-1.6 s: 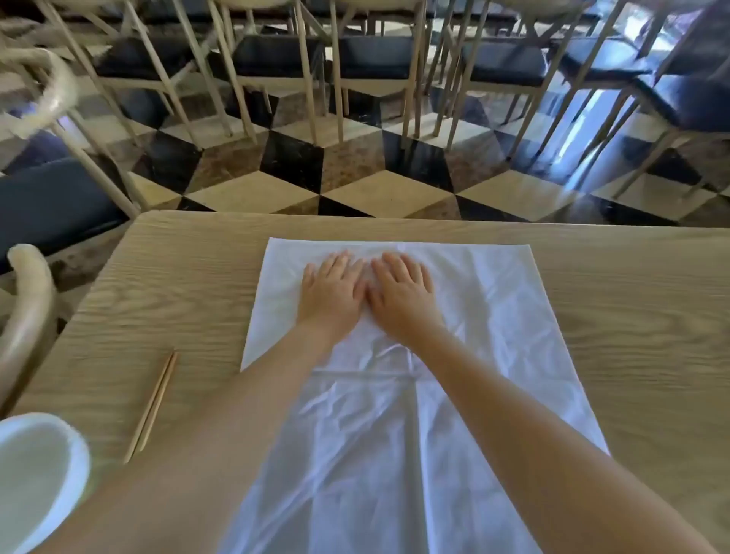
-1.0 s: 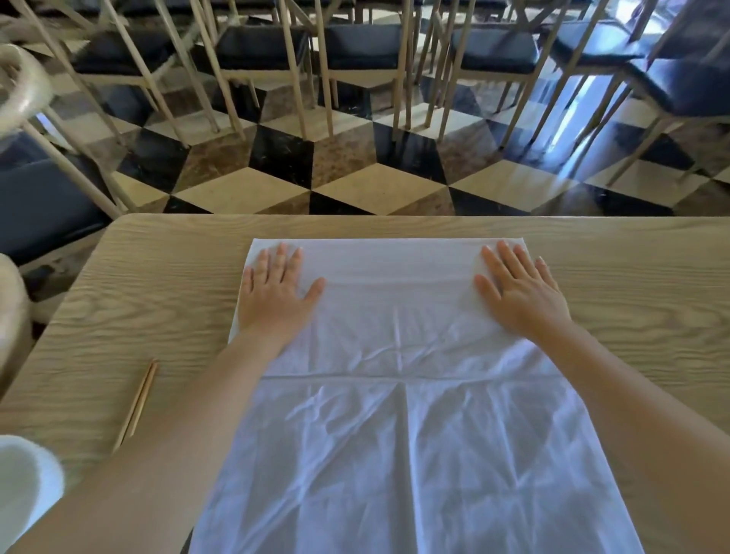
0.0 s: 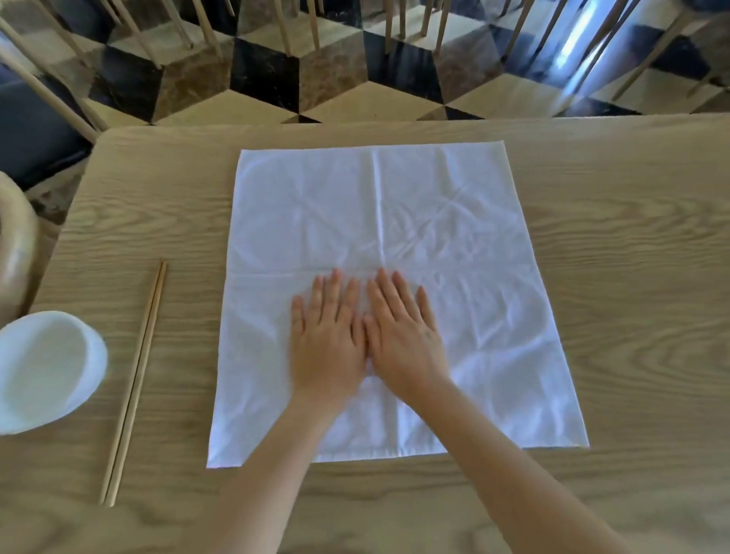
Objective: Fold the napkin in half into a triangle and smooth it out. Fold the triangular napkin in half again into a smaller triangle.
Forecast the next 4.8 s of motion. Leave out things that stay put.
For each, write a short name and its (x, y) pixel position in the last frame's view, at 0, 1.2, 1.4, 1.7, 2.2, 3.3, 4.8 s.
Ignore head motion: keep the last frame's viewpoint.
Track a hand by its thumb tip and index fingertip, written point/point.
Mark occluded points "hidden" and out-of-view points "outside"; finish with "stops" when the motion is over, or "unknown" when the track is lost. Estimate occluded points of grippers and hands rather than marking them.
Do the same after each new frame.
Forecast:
white cloth napkin: (384, 276) (382, 278) (371, 276) (350, 260) (320, 256) (319, 221) (327, 229)
left hand: (364, 317)/(353, 284) (475, 392)/(459, 369) (414, 345)/(401, 357) (311, 261)/(316, 259) (241, 225)/(243, 214) (303, 272)/(291, 245) (298, 352)/(267, 301)
right hand: (367, 316)/(370, 279) (494, 324)/(485, 314) (424, 258)/(416, 246) (336, 177)/(339, 181) (267, 141)/(275, 155) (277, 220)/(271, 204) (382, 218)/(380, 183)

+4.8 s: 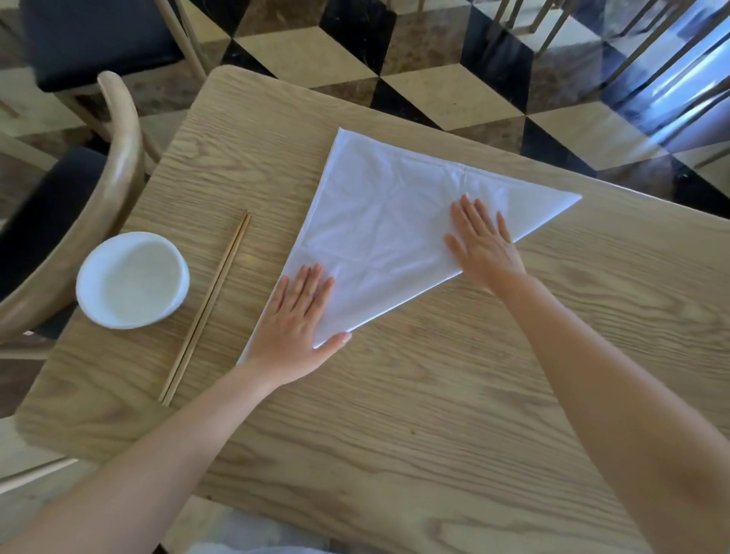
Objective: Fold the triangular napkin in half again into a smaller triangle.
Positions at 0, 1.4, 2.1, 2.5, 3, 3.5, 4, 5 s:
white cloth napkin: (394, 228) (409, 211) (419, 212) (415, 209) (407, 211) (396, 217) (394, 221) (447, 267)
left hand: (343, 332)/(327, 278) (316, 142)/(319, 141) (360, 167)/(367, 141) (376, 210)/(381, 175) (364, 206)/(345, 164) (364, 281)/(359, 234) (302, 314)/(332, 284) (396, 341)/(392, 306)
right hand: (448, 237)/(456, 204) (429, 289)/(429, 290) (437, 279)/(440, 282) (371, 273)/(391, 244) (404, 295)/(415, 264) (445, 298)/(447, 274) (420, 300)/(407, 309) (406, 324)/(415, 290)

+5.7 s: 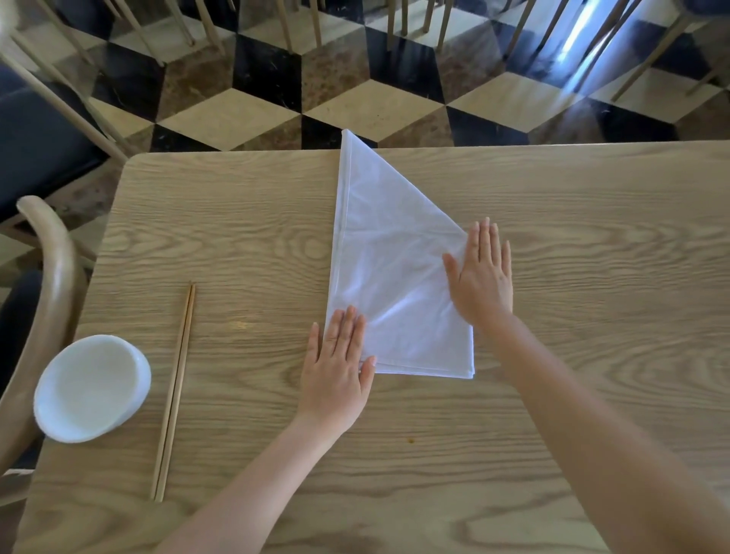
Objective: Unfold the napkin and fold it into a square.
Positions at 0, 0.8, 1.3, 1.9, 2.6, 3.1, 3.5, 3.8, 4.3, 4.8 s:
white cloth napkin: (394, 274) (392, 279) (393, 280) (395, 302) (394, 301) (389, 279) (389, 272) (390, 275) (397, 284) (395, 299)
left hand: (366, 357)/(355, 321) (428, 257)/(439, 232) (397, 191)/(387, 184) (314, 325)/(349, 310) (309, 311)/(335, 290) (330, 172)/(346, 159) (330, 125)/(344, 116) (341, 125)/(347, 113) (339, 209)/(350, 206) (334, 323)/(343, 318)
right hand: (451, 254)/(482, 226) (448, 263)/(468, 242) (452, 261)/(471, 241) (451, 259)/(472, 239) (454, 260)/(471, 237) (455, 259)/(468, 235) (458, 256)/(467, 239) (459, 255)/(461, 239) (464, 252)/(466, 239) (466, 253)/(467, 237)

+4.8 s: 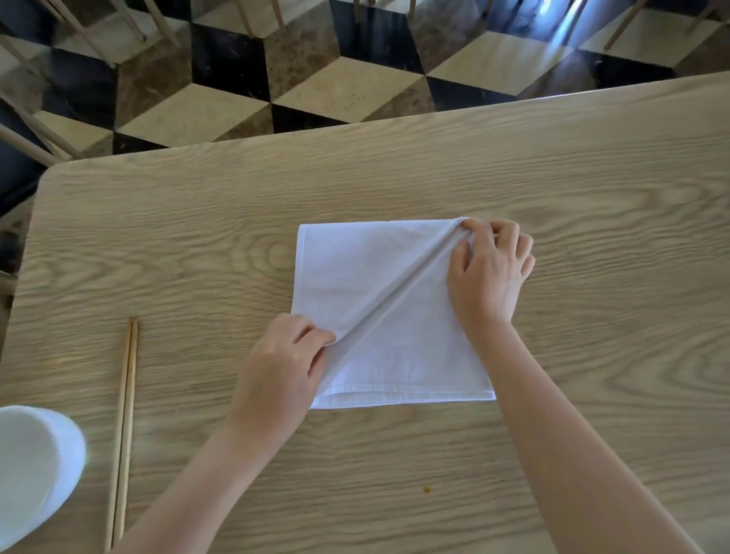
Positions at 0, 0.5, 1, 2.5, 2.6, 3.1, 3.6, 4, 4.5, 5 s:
left hand: (315, 350)/(325, 343) (317, 363)/(326, 352) (387, 317)/(361, 277) (385, 316)/(378, 278) (385, 316)/(376, 278) (385, 314)/(376, 279) (363, 352)/(336, 312) (351, 247)/(357, 210) (353, 359)/(340, 343) (342, 357)/(337, 358)
right hand: (470, 242)/(469, 222) (476, 238)/(483, 215) (416, 268)/(415, 227) (476, 207)/(484, 216) (478, 205)/(486, 216) (483, 202)/(474, 185) (454, 239)/(453, 201) (492, 264)/(488, 253) (483, 375)/(490, 372) (483, 377)/(489, 368)

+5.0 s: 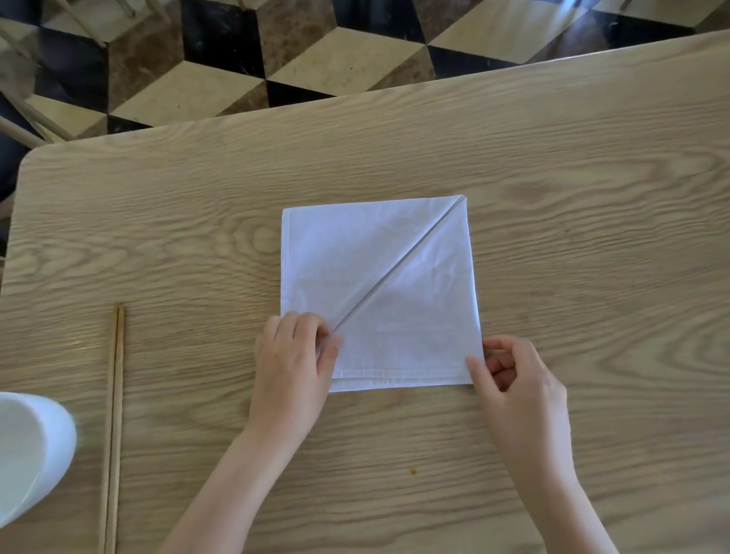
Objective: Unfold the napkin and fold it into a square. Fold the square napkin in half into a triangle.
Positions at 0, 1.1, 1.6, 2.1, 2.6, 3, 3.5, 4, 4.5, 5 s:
white cloth napkin: (379, 292) (378, 292) (348, 281) (332, 245) (319, 237) (310, 219) (330, 257) (295, 199) (272, 215) (316, 297)
left hand: (328, 342)/(322, 343) (311, 217)/(306, 216) (242, 279)/(237, 281) (217, 254)/(202, 228) (180, 248)/(168, 203) (140, 229)/(129, 217) (182, 246)/(176, 252) (176, 146)/(191, 126) (170, 139)/(238, 177) (247, 326)/(249, 306)
right hand: (471, 360)/(477, 351) (469, 357)/(478, 337) (461, 245)/(469, 223) (466, 205)/(471, 192) (479, 159)/(465, 144) (462, 150)/(459, 144) (457, 178)/(452, 189) (286, 86)/(331, 104) (197, 223)/(195, 196) (420, 323)/(410, 290)

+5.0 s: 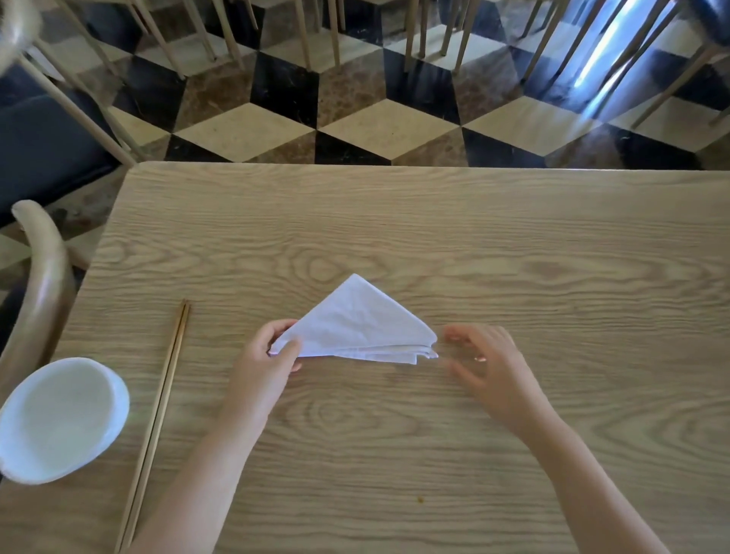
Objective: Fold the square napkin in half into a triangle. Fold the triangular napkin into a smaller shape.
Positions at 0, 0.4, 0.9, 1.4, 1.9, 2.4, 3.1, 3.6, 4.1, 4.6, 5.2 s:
white cloth napkin: (355, 326) (351, 327) (362, 322) (378, 329) (382, 338) (366, 323) (368, 333) (357, 329) stops
left hand: (295, 339)/(302, 322) (295, 332)/(301, 319) (366, 303)/(356, 299) (350, 344)/(361, 321) (350, 347)/(374, 332) (350, 325)/(347, 334) (355, 365)/(340, 330) (396, 342)/(397, 334) (400, 343)/(401, 327) (394, 340)/(400, 331) (372, 355)/(393, 338)
right hand: (444, 364)/(439, 333) (420, 362)/(433, 350) (429, 361)/(434, 353) (439, 340)/(435, 328) (420, 344)/(419, 325) (423, 329)/(428, 327) (458, 325)/(462, 323) (422, 345)/(425, 347) (422, 339)/(423, 342) (423, 335)/(432, 306) (445, 324)/(440, 293)

